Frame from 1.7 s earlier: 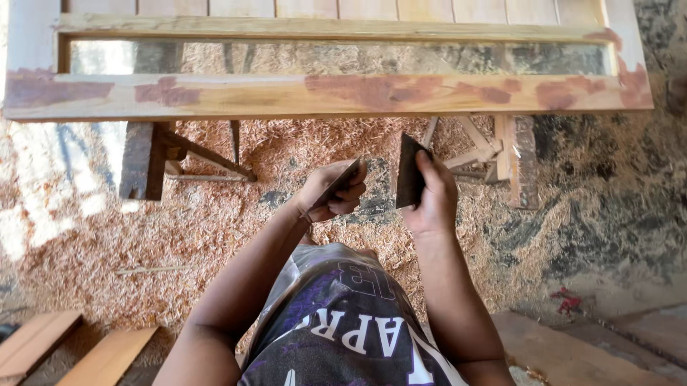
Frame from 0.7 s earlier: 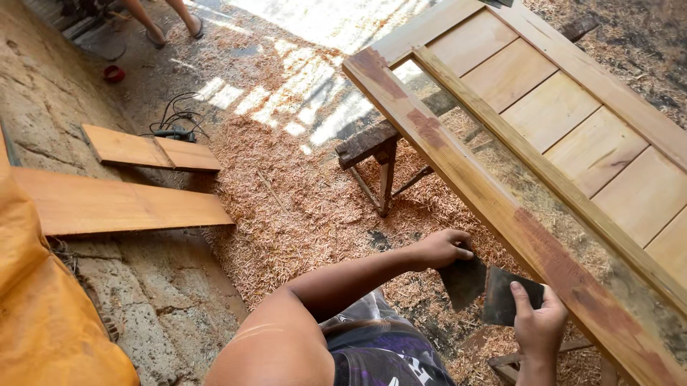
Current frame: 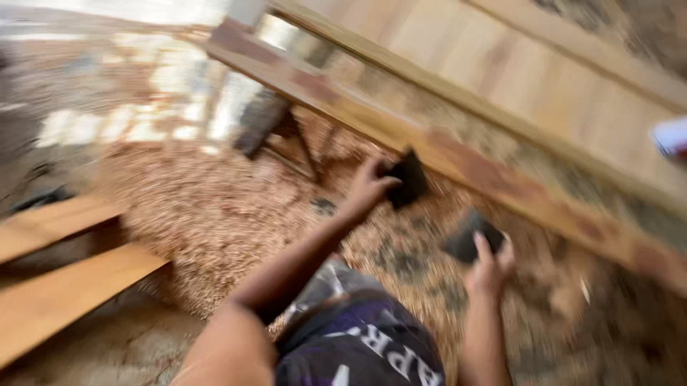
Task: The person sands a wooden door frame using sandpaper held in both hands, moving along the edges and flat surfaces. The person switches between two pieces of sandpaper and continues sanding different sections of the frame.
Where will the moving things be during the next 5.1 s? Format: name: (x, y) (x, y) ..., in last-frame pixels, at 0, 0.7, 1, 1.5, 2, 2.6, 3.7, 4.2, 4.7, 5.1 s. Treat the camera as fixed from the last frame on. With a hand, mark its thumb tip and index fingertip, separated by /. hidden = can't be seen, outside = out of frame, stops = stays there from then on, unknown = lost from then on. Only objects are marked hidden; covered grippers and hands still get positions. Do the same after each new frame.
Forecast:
square metal scraper blade: (405, 179) (470, 276) (467, 270) (464, 266) (465, 255) (472, 252) (455, 220) (418, 185) (459, 229) (430, 263)
square metal scraper blade: (472, 238) (498, 278) (495, 280) (497, 274) (494, 275) (492, 275) (475, 240) (466, 246) (456, 246) (499, 289)
left hand: (399, 181)/(394, 170) (451, 301)/(480, 287) (453, 290)/(481, 281) (448, 282)/(474, 276) (451, 276)/(476, 269) (464, 272)/(485, 260) (462, 251)/(469, 236) (405, 174)/(405, 174) (451, 236)/(457, 246) (434, 244)/(434, 248)
right hand: (477, 237)/(486, 229) (515, 294)/(508, 284) (507, 296)/(505, 288) (511, 289)/(508, 282) (509, 285)/(505, 278) (506, 283)/(501, 274) (489, 236)/(484, 229) (473, 249)/(476, 242) (462, 257)/(469, 244) (508, 282)/(505, 276)

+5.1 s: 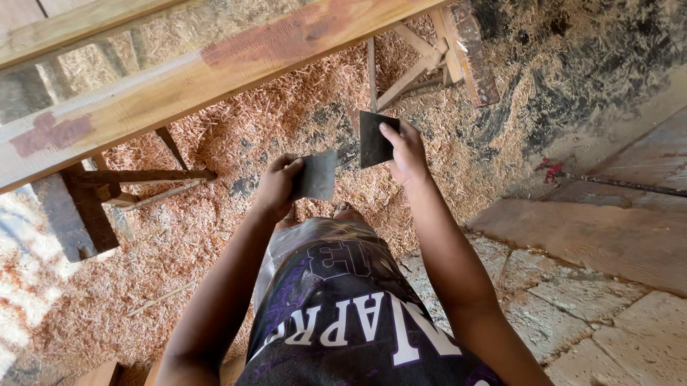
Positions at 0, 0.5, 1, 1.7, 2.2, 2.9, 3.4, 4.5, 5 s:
square metal scraper blade: (315, 176) (299, 161) (241, 140) (268, 149) (273, 151) (286, 143) (306, 132) (329, 160) (334, 132)
square metal scraper blade: (378, 138) (368, 167) (322, 139) (300, 135) (313, 130) (340, 140) (291, 167) (355, 128) (389, 141)
left hand: (300, 159)/(305, 161) (278, 144)/(279, 140) (221, 137)/(218, 137) (251, 144)/(247, 137) (261, 141)/(255, 133) (267, 136)/(260, 126) (314, 136)/(321, 138) (303, 136)/(307, 140) (304, 119)/(304, 124)
right hand: (377, 126)/(372, 122) (354, 154)/(351, 152) (310, 130)/(313, 123) (299, 134)/(301, 128) (312, 131)/(311, 124) (339, 131)/(339, 126) (312, 173)/(306, 161) (360, 151)/(355, 141) (385, 150)/(384, 145)

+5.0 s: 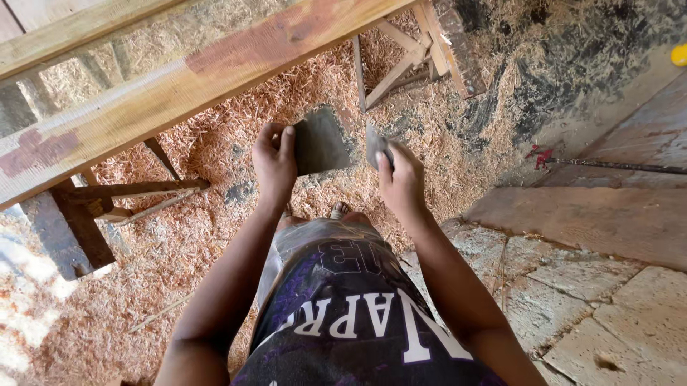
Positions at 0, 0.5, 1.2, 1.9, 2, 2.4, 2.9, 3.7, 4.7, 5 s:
square metal scraper blade: (320, 142) (343, 143) (364, 140) (393, 126) (387, 121) (434, 104) (444, 60) (514, 46) (529, 41) (509, 40)
square metal scraper blade: (377, 147) (372, 162) (383, 172) (454, 141) (461, 147) (450, 136) (489, 83) (527, 88) (586, 30) (556, 40)
left hand: (289, 130)/(289, 135) (328, 147)/(318, 146) (352, 148)/(344, 152) (370, 125)/(370, 120) (372, 125)/(377, 118) (449, 118)/(446, 122) (430, 36)/(431, 43) (516, 18)/(518, 31) (516, 21)/(508, 28) (490, 20)/(488, 28)
right hand: (373, 155)/(371, 151) (375, 185)/(369, 174) (394, 177)/(389, 167) (456, 142)/(452, 131) (460, 152)/(457, 140) (462, 154)/(456, 140) (488, 103)/(484, 83) (542, 69)/(533, 76) (602, 39)/(593, 41) (555, 55)/(550, 53)

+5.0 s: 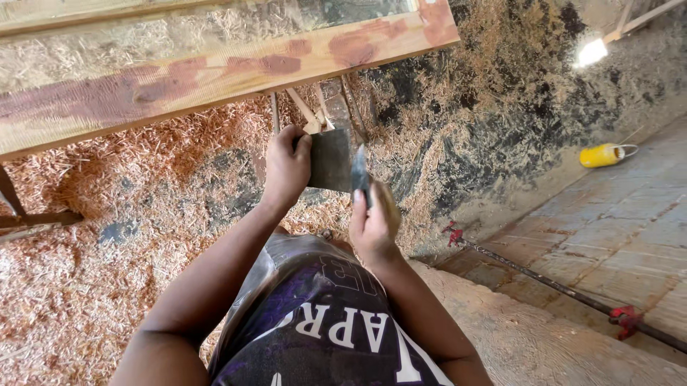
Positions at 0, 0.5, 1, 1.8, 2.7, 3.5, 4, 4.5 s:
square metal scraper blade: (328, 160) (300, 155) (285, 147) (253, 141) (268, 163) (277, 174) (295, 167) (266, 157)
square metal scraper blade: (361, 176) (324, 186) (289, 193) (331, 180) (320, 162) (327, 155) (277, 189) (305, 199)
left hand: (305, 137)/(308, 143) (278, 135)/(282, 140) (261, 127)/(266, 134) (231, 121)/(235, 114) (255, 147)/(259, 141) (264, 158)/(269, 154) (293, 175)/(297, 179) (240, 133)/(240, 134)
right hand: (356, 192)/(356, 187) (335, 199)/(337, 195) (302, 197)/(303, 193) (332, 170)/(331, 170) (318, 172)/(312, 164) (332, 175)/(327, 165) (297, 184)/(292, 169) (315, 204)/(305, 197)

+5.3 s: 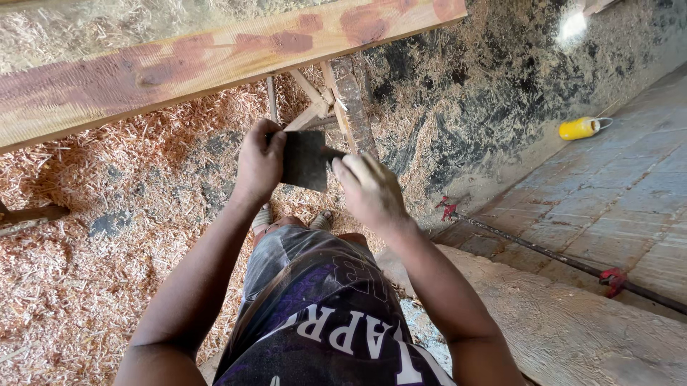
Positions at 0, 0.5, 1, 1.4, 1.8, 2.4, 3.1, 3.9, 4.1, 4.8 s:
square metal scraper blade: (303, 160) (292, 130) (293, 130) (294, 128) (292, 131) (307, 125) (358, 169) (488, 137) (497, 107) (531, 38)
square metal scraper blade: (336, 157) (330, 166) (333, 160) (336, 162) (333, 161) (358, 156) (415, 151) (475, 180) (503, 140) (521, 86)
left hand: (279, 133)/(280, 134) (262, 123)/(258, 125) (262, 122)/(259, 125) (263, 122)/(259, 124) (261, 124)/(259, 126) (280, 121)/(277, 122) (346, 143)/(349, 147) (488, 113)/(487, 109) (492, 87)/(489, 84) (527, 16)/(524, 17)
right hand: (342, 167)/(339, 160) (338, 183)/(336, 165) (339, 176)/(339, 155) (343, 179)/(344, 160) (341, 180)/(340, 164) (349, 172)/(350, 156) (431, 146)/(420, 142) (474, 163)/(474, 147) (507, 136)/(504, 140) (528, 77)/(532, 81)

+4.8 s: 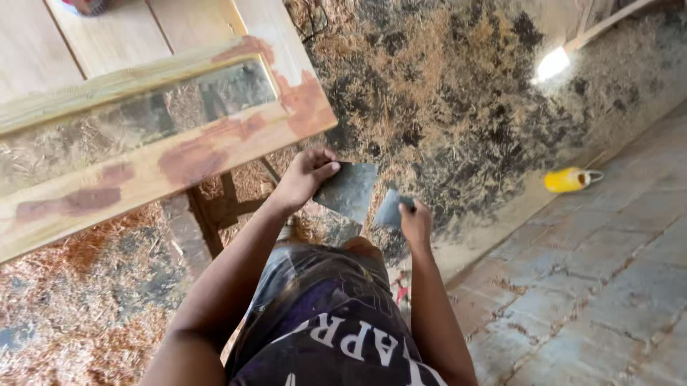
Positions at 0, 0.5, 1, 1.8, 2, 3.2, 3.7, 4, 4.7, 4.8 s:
square metal scraper blade: (348, 190) (378, 103) (404, 40) outside (261, 41) (305, 36) (296, 29) stops
square metal scraper blade: (393, 209) (422, 100) (433, 21) outside outside (208, 17) (207, 13) (208, 9) (209, 11) (212, 24)
left hand: (337, 165)/(336, 165) (378, 99)/(380, 98) (401, 22)/(394, 24) outside/(277, 3) (254, 43)/(265, 52) (308, 45)/(306, 42) (300, 39)/(296, 38) stops
right hand: (398, 200)/(407, 201) (432, 88)/(426, 86) (434, 3)/(431, 9) outside outside (204, 9)/(195, 3) (206, 12)/(196, 7) (205, 13)/(196, 10) stops

